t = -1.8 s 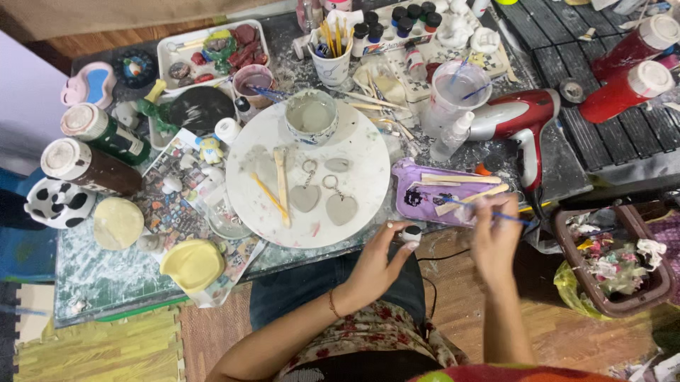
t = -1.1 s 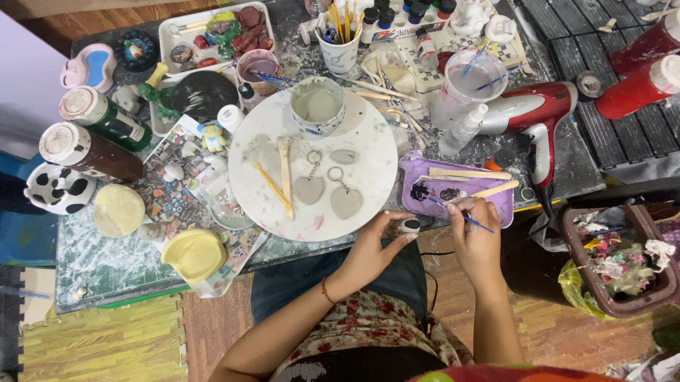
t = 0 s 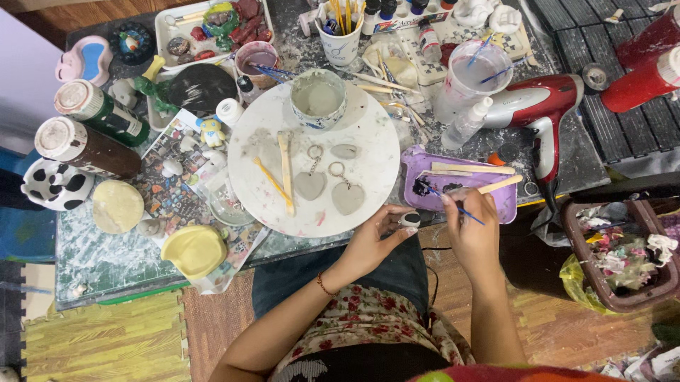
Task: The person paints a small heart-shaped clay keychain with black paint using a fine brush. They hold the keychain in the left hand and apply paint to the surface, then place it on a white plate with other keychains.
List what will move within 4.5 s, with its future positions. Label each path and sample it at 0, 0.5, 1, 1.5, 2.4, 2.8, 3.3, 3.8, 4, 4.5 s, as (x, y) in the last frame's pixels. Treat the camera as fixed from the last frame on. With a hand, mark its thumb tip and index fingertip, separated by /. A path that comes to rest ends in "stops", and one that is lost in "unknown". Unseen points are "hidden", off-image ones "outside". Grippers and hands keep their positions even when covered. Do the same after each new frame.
fine blue paintbrush: (457, 207) (463, 210) (468, 217) (462, 213) (457, 211) (456, 216) (456, 216) (457, 216) (461, 217) (463, 215)
right hand: (444, 198)/(453, 202) (453, 201)/(462, 203) (460, 204)/(465, 209) (452, 202)/(459, 206) (449, 201)/(456, 205) (446, 206)/(454, 207) (446, 207)/(454, 208) (448, 206)/(457, 208) (451, 204)/(459, 208) (455, 204)/(460, 205)

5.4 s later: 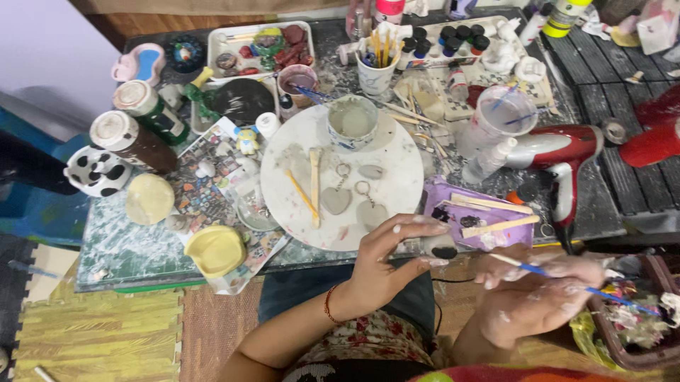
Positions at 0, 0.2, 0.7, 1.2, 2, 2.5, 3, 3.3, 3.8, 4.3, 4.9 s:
small grey clay keychain with black paint: (439, 247) (425, 243) (416, 222) (408, 232) (405, 245) (394, 246) (393, 244) (392, 243) (366, 236) (258, 269) (241, 274)
fine blue paintbrush: (568, 283) (554, 280) (525, 255) (547, 278) (532, 254) (531, 271) (522, 269) (519, 268) (504, 240) (368, 218) (344, 219)
left hand: (437, 263)/(440, 229) (418, 256)/(422, 226) (413, 237)/(418, 206) (398, 242)/(406, 217) (389, 259)/(393, 234) (377, 261)/(384, 237) (378, 259)/(383, 236) (377, 259)/(383, 235) (354, 251)/(353, 229) (259, 279)/(236, 266) (242, 288)/(222, 274)
right hand: (571, 289)/(552, 268) (559, 282)/(527, 269) (513, 247)/(506, 248) (512, 266)/(516, 259) (513, 260)/(499, 257) (497, 268)/(488, 259) (486, 264)/(483, 254) (481, 262)/(481, 255) (493, 240)/(477, 232) (349, 232)/(346, 228) (320, 237)/(330, 227)

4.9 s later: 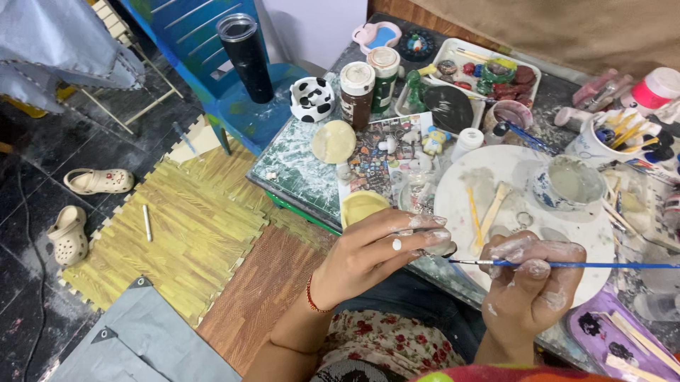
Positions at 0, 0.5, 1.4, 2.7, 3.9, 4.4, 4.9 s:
small grey clay keychain with black paint: (441, 246) (449, 248) (437, 248) (426, 247) (519, 309) stops
fine blue paintbrush: (566, 264) (578, 265) (555, 253) (552, 265) outside outside (672, 381)
left hand: (421, 256)/(437, 236) (426, 258)/(447, 238) (419, 258)/(437, 237) (405, 254)/(408, 246) (501, 320)/(521, 300) (493, 318)/(509, 303) (496, 315)/(516, 308)
right hand: (539, 264)/(527, 260) (540, 265)/(530, 259) (532, 251)/(522, 249) (539, 256)/(536, 256) outside outside (617, 358)/(602, 355)

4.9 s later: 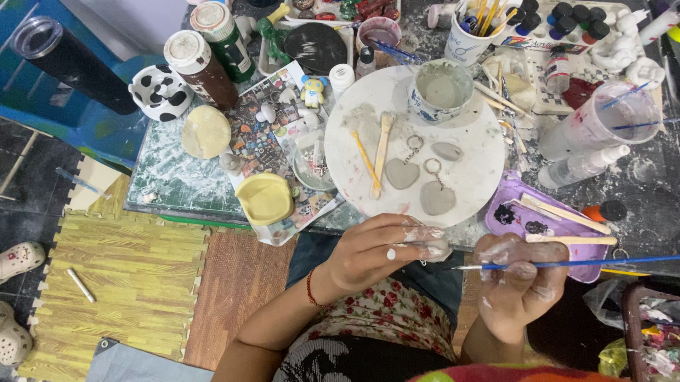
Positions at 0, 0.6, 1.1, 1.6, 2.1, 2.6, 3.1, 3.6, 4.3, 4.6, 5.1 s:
small grey clay keychain with black paint: (436, 249) (435, 252) (434, 251) (434, 251) (433, 251) (449, 243) (469, 233) (469, 232) (464, 235) (458, 252) (459, 261)
fine blue paintbrush: (568, 263) (561, 244) (568, 247) (556, 233) (550, 223) (652, 272) (553, 243) (550, 246) (541, 239) (620, 284) (594, 275)
left hand: (417, 261)/(427, 251) (415, 262)/(426, 252) (414, 261)/(425, 251) (415, 264)/(425, 250) (414, 262)/(426, 250) (433, 260)/(448, 243) (451, 246)/(473, 229) (452, 244)/(471, 227) (443, 246)/(460, 231) (443, 258)/(451, 253) (437, 265)/(450, 260)
right hand: (522, 262)/(512, 261) (512, 249)/(501, 249) (536, 241)/(528, 245) (519, 243)/(503, 248) (523, 232)/(502, 241) (613, 254)/(600, 260) (528, 225)/(536, 235) (529, 227)/(532, 236) (517, 223)/(522, 228) (588, 283)/(572, 279) (559, 280)/(536, 271)

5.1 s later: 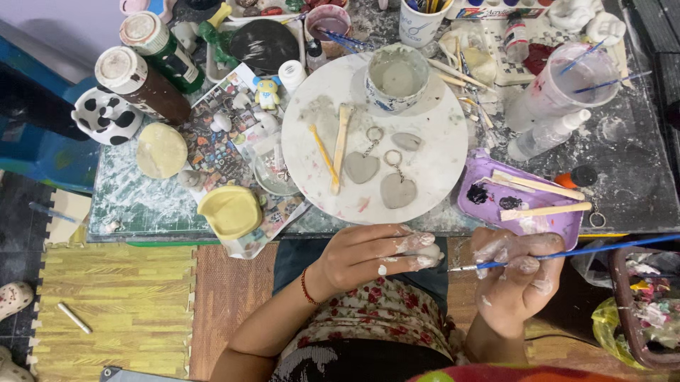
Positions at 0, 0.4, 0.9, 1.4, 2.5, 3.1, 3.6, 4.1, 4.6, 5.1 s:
fine blue paintbrush: (563, 254) (554, 242) (553, 248) (547, 244) (555, 285) (552, 268) (553, 264) (555, 258) (553, 269) (551, 254)
right hand: (528, 264)/(507, 255) (522, 244)/(512, 240) (519, 258)/(508, 239) (512, 252)/(500, 247) (524, 284)/(513, 264) (509, 269)/(504, 255) (510, 265)/(504, 254) (541, 248)/(527, 245) (530, 257)/(516, 252) (514, 249)/(499, 249)

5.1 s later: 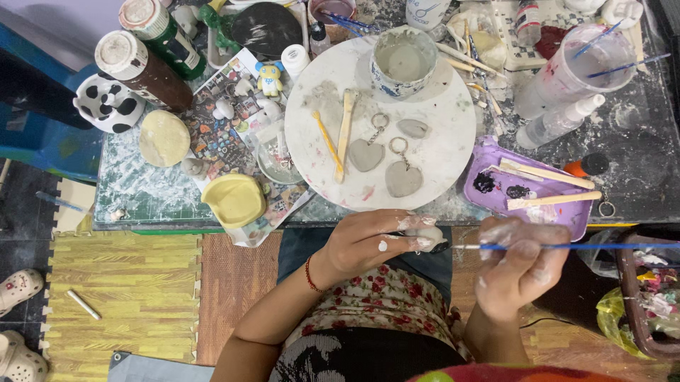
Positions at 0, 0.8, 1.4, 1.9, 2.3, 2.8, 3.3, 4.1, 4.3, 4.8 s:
small grey clay keychain with black paint: (429, 238) (429, 236) (445, 203) (436, 207) (436, 232) (432, 238) (431, 236) (435, 236) (434, 234) (423, 234)
fine blue paintbrush: (566, 246) (590, 233) (522, 196) (585, 225) (574, 279) (563, 262) (562, 261) (568, 254) (570, 238) (572, 249)
left hand: (414, 250)/(416, 243) (417, 248)/(419, 239) (429, 219)/(437, 199) (424, 222)/(434, 192) (418, 225)/(451, 224) (412, 229)/(452, 232) (412, 228)/(450, 227) (416, 233)/(451, 225) (418, 238)/(445, 222) (416, 248)/(415, 223)
right hand: (526, 240)/(511, 240) (560, 220)/(547, 227) (499, 183)/(509, 192) (563, 199)/(566, 204) (570, 279)/(552, 258) (542, 254)/(525, 239) (545, 250)/(531, 243) (552, 243)/(539, 238) (565, 250)/(544, 233) (566, 248)/(542, 239)

